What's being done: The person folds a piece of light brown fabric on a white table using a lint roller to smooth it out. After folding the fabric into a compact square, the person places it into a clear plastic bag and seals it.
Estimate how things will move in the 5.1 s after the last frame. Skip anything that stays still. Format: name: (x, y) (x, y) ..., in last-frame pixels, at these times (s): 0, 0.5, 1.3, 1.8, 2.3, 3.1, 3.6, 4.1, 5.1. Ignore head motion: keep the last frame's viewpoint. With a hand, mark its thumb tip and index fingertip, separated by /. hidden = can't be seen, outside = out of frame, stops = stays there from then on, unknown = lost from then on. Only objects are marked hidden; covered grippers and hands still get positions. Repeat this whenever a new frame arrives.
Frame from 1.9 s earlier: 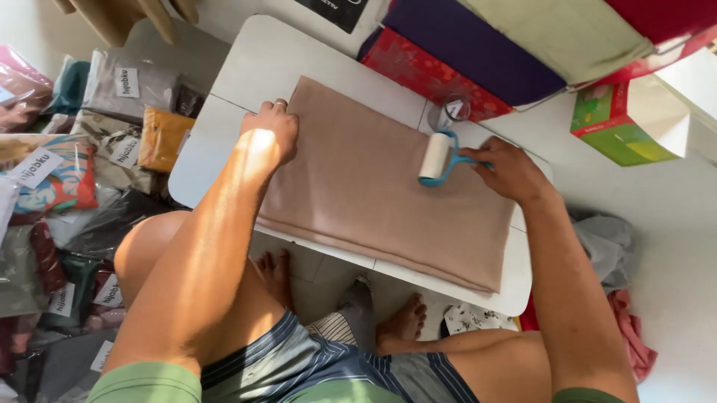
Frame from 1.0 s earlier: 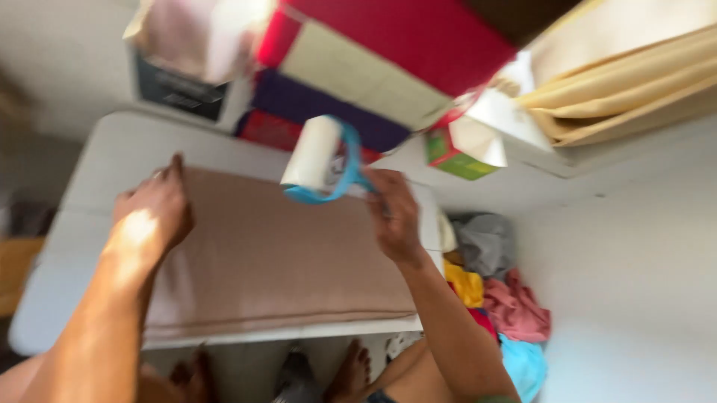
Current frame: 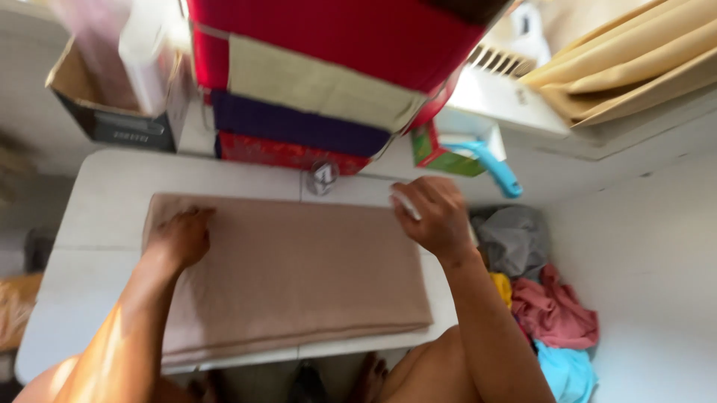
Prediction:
light brown fabric: (291, 274) (301, 268) (294, 305) (297, 304) (297, 301) (298, 272) stops
blue lint roller: (479, 157) (479, 157) (479, 157) (479, 157) (479, 157) (479, 157) (479, 157) (479, 157) (520, 139)
left hand: (201, 231)/(206, 215) (182, 220)/(207, 192) (150, 331)/(155, 327) (177, 350)/(167, 343) (226, 328)/(221, 277) (235, 296)/(232, 245) (248, 281)/(244, 237) (351, 271)/(333, 236) unknown
right hand: (393, 199)/(394, 186) (394, 220)/(390, 210) (425, 304)/(421, 300) (413, 334)/(412, 321) (402, 269)/(398, 263) (372, 295)/(376, 251) (405, 257)/(425, 229) (419, 255)/(430, 238) (533, 167)/(546, 150)

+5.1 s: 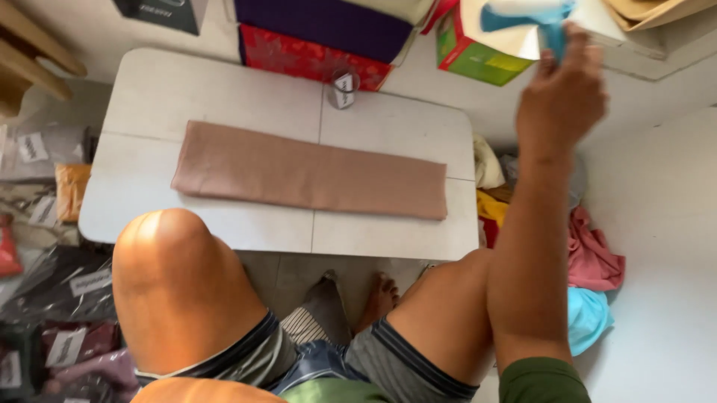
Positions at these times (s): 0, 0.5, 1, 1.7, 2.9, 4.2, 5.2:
blue lint roller: (536, 20) (310, 164) (417, 175) (437, 176) (286, 169) (202, 179) (420, 195)
right hand: (547, 52)/(562, 28) (346, 168)/(328, 151) (454, 179)/(428, 164) (465, 184)/(451, 166) (307, 172)/(296, 160) (230, 192)/(215, 173) (451, 205)/(436, 188)

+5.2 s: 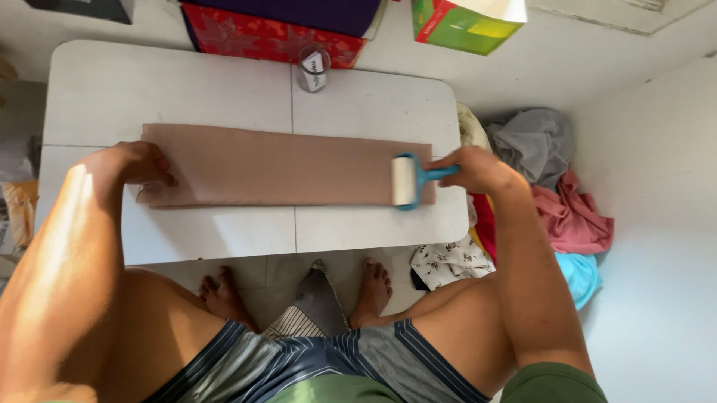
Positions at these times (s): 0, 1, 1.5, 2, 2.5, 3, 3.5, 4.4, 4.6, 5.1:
blue lint roller: (414, 178) (395, 176) (420, 192) (417, 186) (415, 147) (370, 193) (356, 146) (345, 188) (298, 179) (299, 187)
left hand: (167, 186)/(160, 175) (172, 180)/(162, 175) (172, 177)/(160, 171) (172, 178)/(164, 173) (174, 176)/(163, 170) (174, 176)/(160, 173) (177, 178)/(167, 173) (178, 164)/(180, 149) stops
right hand: (448, 187)/(431, 170) (428, 187)/(410, 166) (443, 193)/(450, 190) (441, 185)/(444, 185) (431, 160)/(439, 152) (397, 198)/(407, 189) (377, 158)/(384, 154) (356, 205)/(367, 192) (307, 203)/(317, 185) (297, 221)/(308, 206)

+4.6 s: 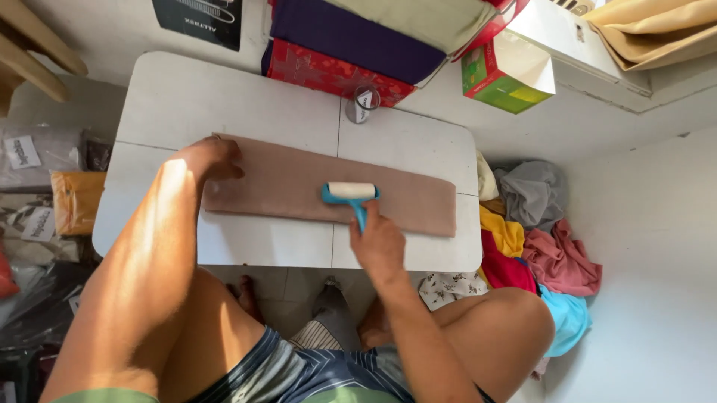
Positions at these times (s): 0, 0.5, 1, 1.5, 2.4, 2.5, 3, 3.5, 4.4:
blue lint roller: (353, 198) (350, 205) (349, 186) (315, 189) (313, 170) (314, 188) (286, 190) (271, 213) (243, 189)
left hand: (238, 176)/(235, 159) (241, 177)/(236, 162) (239, 177)/(233, 162) (234, 179)/(230, 165) (235, 180)/(227, 164) (235, 180)/(227, 164) (222, 173)/(218, 163) (211, 179)/(210, 166) (194, 163)/(193, 160)
right hand: (360, 220)/(369, 205) (346, 235)/(356, 223) (348, 216)/(358, 204) (314, 219)/(325, 205) (310, 198)/(326, 193) (312, 218)/(327, 211) (278, 216)/(296, 215) (265, 236)/(276, 235) (236, 207)/(238, 209)

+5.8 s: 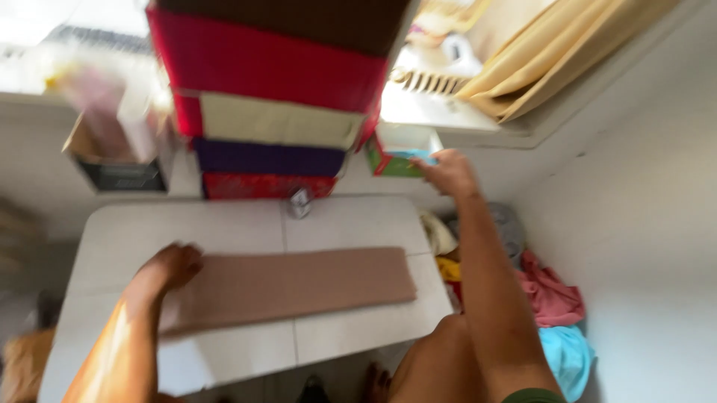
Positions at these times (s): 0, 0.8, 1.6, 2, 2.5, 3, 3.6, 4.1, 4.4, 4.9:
light brown fabric: (289, 287) (297, 281) (288, 274) (280, 279) stops
blue lint roller: (412, 158) (421, 159) (421, 159) (421, 159) (418, 163) (370, 174) (376, 256) (360, 253) (397, 250) (328, 264)
left hand: (196, 266)/(196, 253) (201, 282)/(204, 263) (174, 315)/(183, 307) (177, 327)/(181, 283) (180, 311)/(177, 288) (175, 295)/(181, 275) (156, 298)/(182, 276) (161, 300)/(180, 276) (165, 301)/(179, 278) (179, 298)/(182, 275)
right hand: (415, 161)/(431, 175) (396, 257)/(391, 248) (401, 284)/(395, 280) (380, 282)/(368, 252) (413, 163)/(438, 151) (402, 195)/(403, 175) (404, 258)/(387, 246) (391, 255)/(375, 242) (426, 253)/(411, 243) (354, 260)/(337, 250)

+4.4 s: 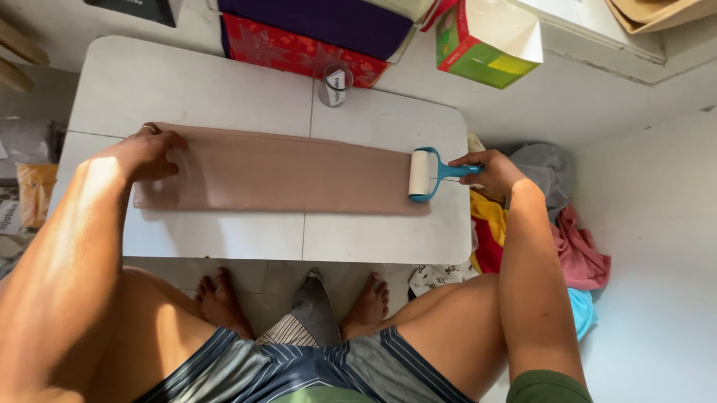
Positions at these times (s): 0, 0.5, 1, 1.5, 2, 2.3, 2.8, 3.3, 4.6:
blue lint roller: (432, 172) (353, 171) (186, 163) (139, 155) (160, 201) (282, 195) (444, 197) (414, 158) (416, 201)
left hand: (164, 172)/(181, 150) (181, 172)/(185, 148) (174, 140)/(173, 123) (139, 136)/(141, 120) (148, 142)/(144, 134) (182, 150)/(172, 155) (187, 174)/(186, 165) (191, 170)/(197, 157) (199, 165)/(205, 149)
right hand: (466, 184)/(451, 169) (383, 173)/(366, 157) (224, 164)/(202, 149) (185, 155)/(160, 138) (209, 206)/(179, 189) (322, 204)/(301, 185) (469, 208)/(459, 188) (434, 172)/(437, 164) (438, 211)/(438, 208)

